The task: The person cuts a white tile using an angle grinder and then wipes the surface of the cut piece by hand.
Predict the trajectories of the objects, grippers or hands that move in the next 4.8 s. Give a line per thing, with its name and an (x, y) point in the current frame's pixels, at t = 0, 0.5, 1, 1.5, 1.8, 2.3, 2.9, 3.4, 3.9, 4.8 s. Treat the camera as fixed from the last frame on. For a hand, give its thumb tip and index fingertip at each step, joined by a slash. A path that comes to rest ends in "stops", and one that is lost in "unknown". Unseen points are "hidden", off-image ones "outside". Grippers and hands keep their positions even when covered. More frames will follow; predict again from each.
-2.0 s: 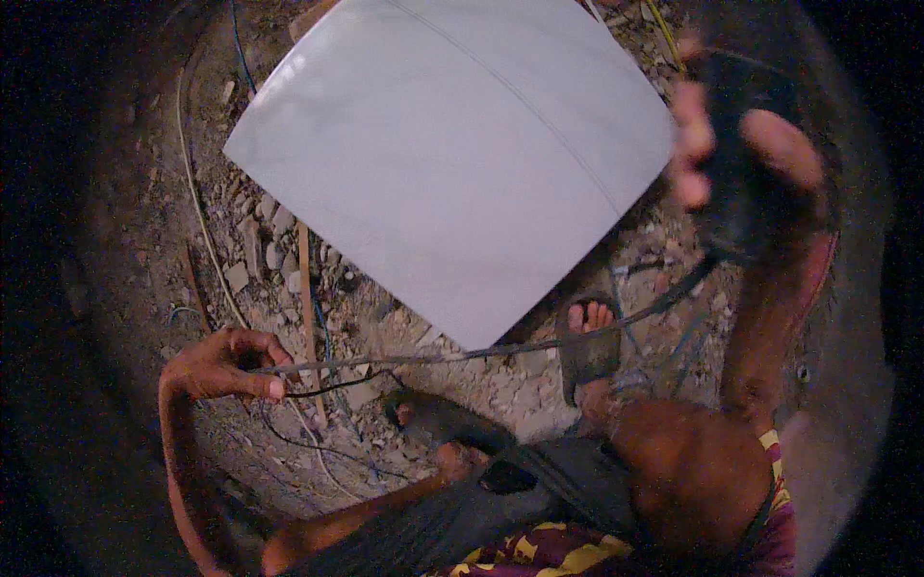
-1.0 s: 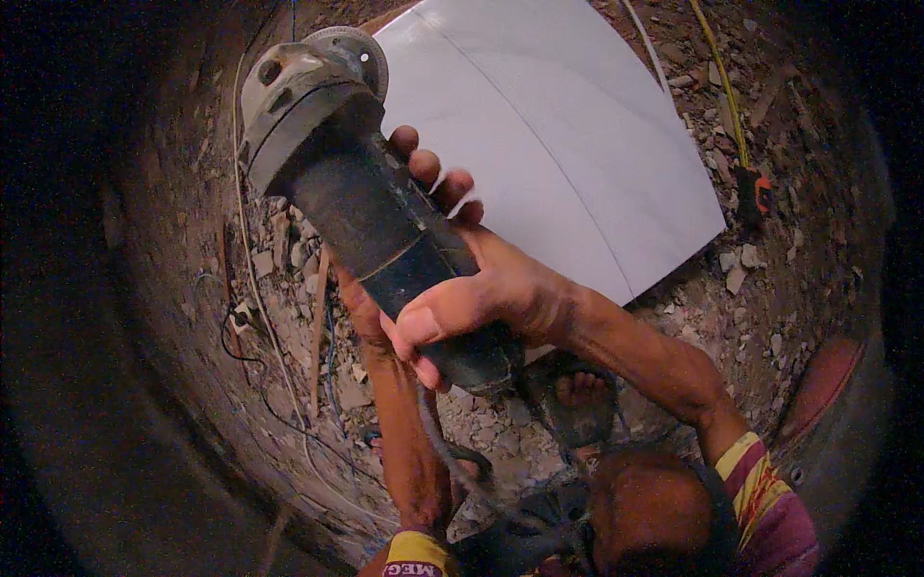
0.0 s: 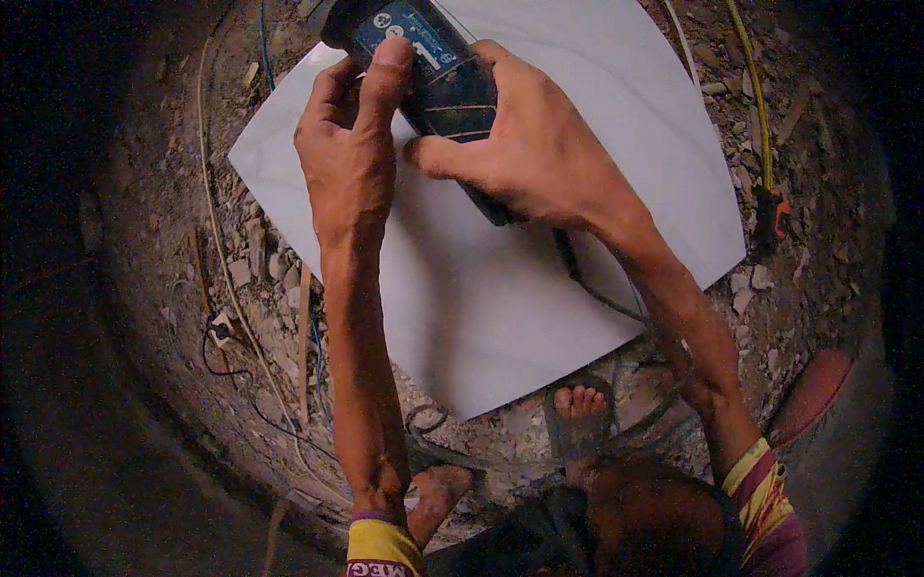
blue and black corded angle grinder: (419, 50) (412, 41) (420, 41) (411, 44) (410, 45) (408, 50) (410, 39) (383, 39) (422, 23) (400, 35)
left hand: (379, 43)/(379, 61) (398, 39)/(383, 56) (397, 29)/(384, 46) (395, 34)/(382, 49) (393, 37)/(379, 52) (389, 44)/(372, 54) (388, 33)/(378, 47) (278, 178)/(235, 191) (307, 204)/(303, 201) (301, 212)/(301, 211)
right hand: (429, 150)/(462, 101) (425, 122)/(454, 83) (429, 116)/(460, 76) (423, 119)/(454, 73) (425, 120)/(456, 71) (425, 123)/(454, 73) (423, 115)/(454, 70) (400, 111)/(435, 76) (413, 104)/(449, 75) (406, 106)/(442, 76)

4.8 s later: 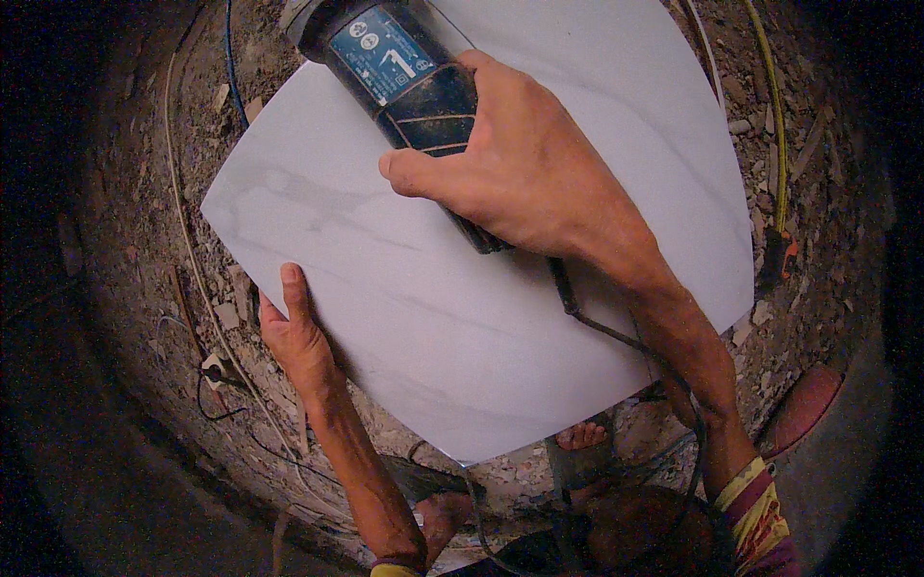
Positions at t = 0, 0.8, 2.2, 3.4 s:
blue and black corded angle grinder: (393, 65) (400, 53) (376, 78) (407, 100)
right hand: (403, 163)/(444, 116) (403, 161)/(443, 117) (412, 179)/(449, 128) (431, 204)/(463, 163)

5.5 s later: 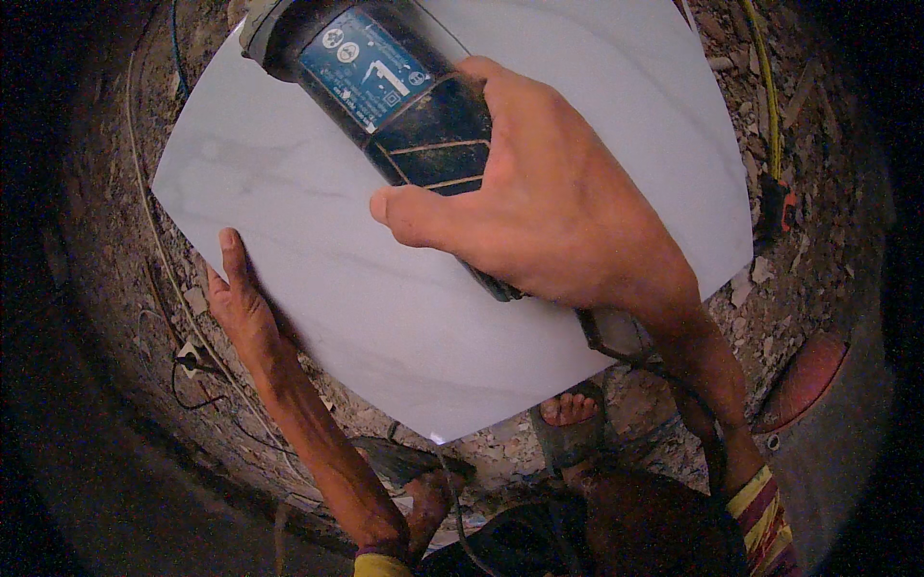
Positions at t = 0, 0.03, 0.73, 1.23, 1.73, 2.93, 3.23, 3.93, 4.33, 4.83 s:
blue and black corded angle grinder: (375, 81) (375, 81) (405, 97) (422, 113) (406, 149) (473, 186) (480, 197) (511, 229) (522, 245) (504, 264)
left hand: (224, 233)/(232, 224) (225, 231)/(232, 222) (226, 228)/(230, 218) (224, 228)/(232, 220) (214, 232)/(229, 227) (221, 219)/(228, 222) (220, 214)/(230, 220) (208, 212)/(233, 208) (209, 215)/(234, 203) (203, 216)/(227, 207)
right hand: (404, 202)/(450, 140) (408, 202)/(456, 139) (437, 225)/(477, 152) (449, 244)/(485, 169) (455, 263)/(490, 188) (500, 314)/(527, 227) (506, 324)/(529, 231) (525, 344)/(544, 266) (532, 358)/(552, 279) (532, 355)/(554, 274)

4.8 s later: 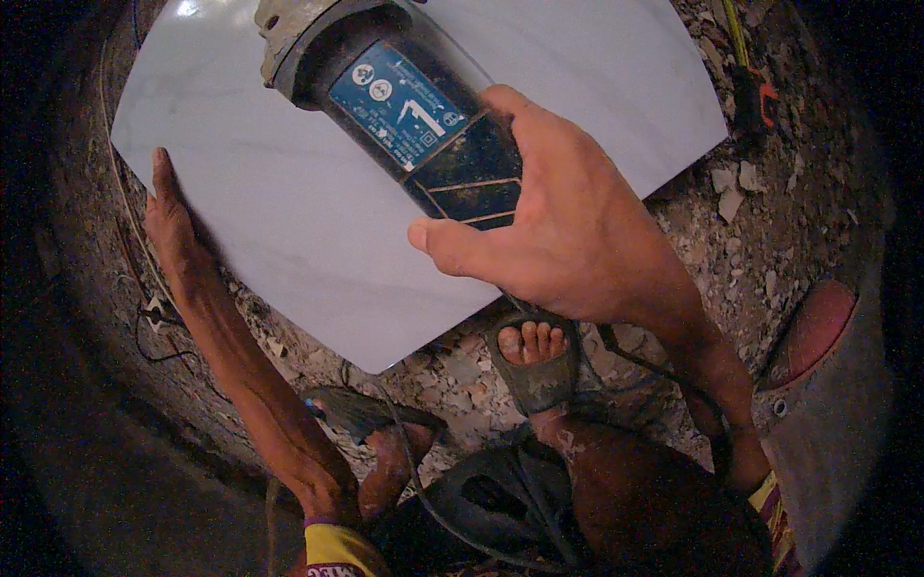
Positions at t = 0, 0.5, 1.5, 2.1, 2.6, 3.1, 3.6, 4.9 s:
blue and black corded angle grinder: (407, 113) (439, 111) (467, 137) (484, 159) (476, 186) (510, 192) (525, 209) (549, 245)
left hand: (160, 144)/(190, 143) (168, 134)/(192, 139) (168, 130)/(193, 135) (166, 132)/(190, 133) (162, 135)/(185, 134) (167, 127)/(187, 125) stops
right hand: (453, 221)/(480, 131) (468, 238)/(494, 147) (486, 260)/(519, 151) (506, 278)/(534, 196) (512, 289)/(535, 209) (527, 300)/(554, 219) (539, 310)/(564, 233) (561, 343)/(585, 270)

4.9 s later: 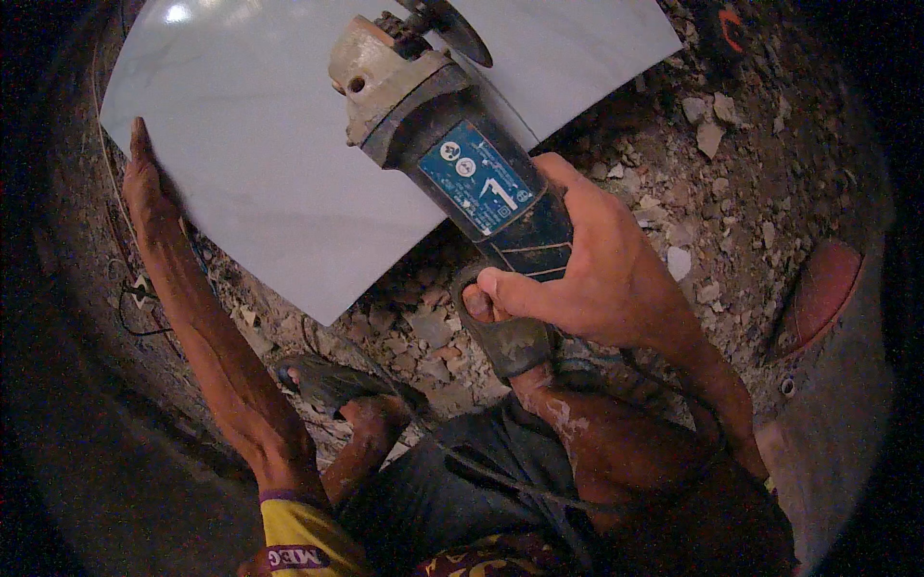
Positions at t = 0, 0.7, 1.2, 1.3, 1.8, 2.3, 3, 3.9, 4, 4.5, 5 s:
blue and black corded angle grinder: (472, 173) (491, 191) (499, 202) (507, 204) (516, 216) (529, 228) (539, 239) (555, 264) (560, 271) (589, 251) outside
left hand: (139, 121)/(157, 117) (138, 120)/(158, 114) (138, 120)/(154, 116) (139, 120)/(153, 115) (137, 120)/(155, 113) (142, 116)/(156, 116) (126, 130)/(163, 100) (136, 115)/(148, 118) (139, 114)/(148, 117) (148, 113)/(162, 128) (153, 131)/(167, 135)
right hand: (497, 276)/(518, 198) (509, 296)/(531, 212) (527, 305)/(541, 224) (522, 308)/(549, 230) (538, 320)/(552, 231) (549, 324)/(567, 240) (557, 335)/(578, 247) (570, 355)/(587, 265) (573, 361)/(588, 277) (579, 360)/(607, 267) (237, 70)/(289, 2)

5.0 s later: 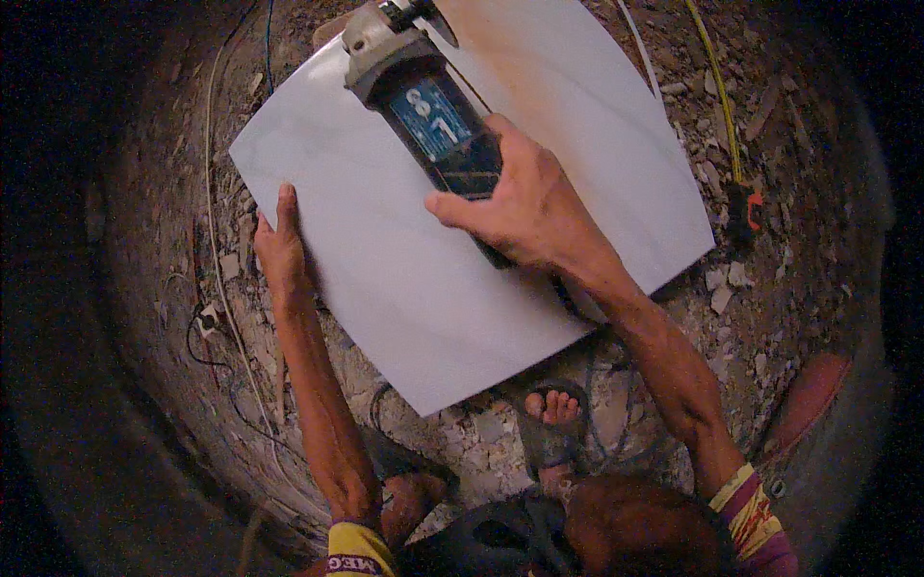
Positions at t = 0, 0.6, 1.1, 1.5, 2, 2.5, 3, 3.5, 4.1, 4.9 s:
blue and black corded angle grinder: (433, 121) (395, 49) (393, 46) (391, 46) (383, 47) (388, 41) (393, 46) (396, 54) (401, 62) (419, 67)
right hand: (439, 202)/(472, 147) (388, 112)/(420, 74) (390, 107)/(423, 82) (388, 111)/(419, 87) (384, 107)/(417, 90) (382, 107)/(423, 94) (387, 114)/(429, 101) (392, 119)/(432, 101) (400, 126)/(436, 106) (412, 139)/(449, 118)

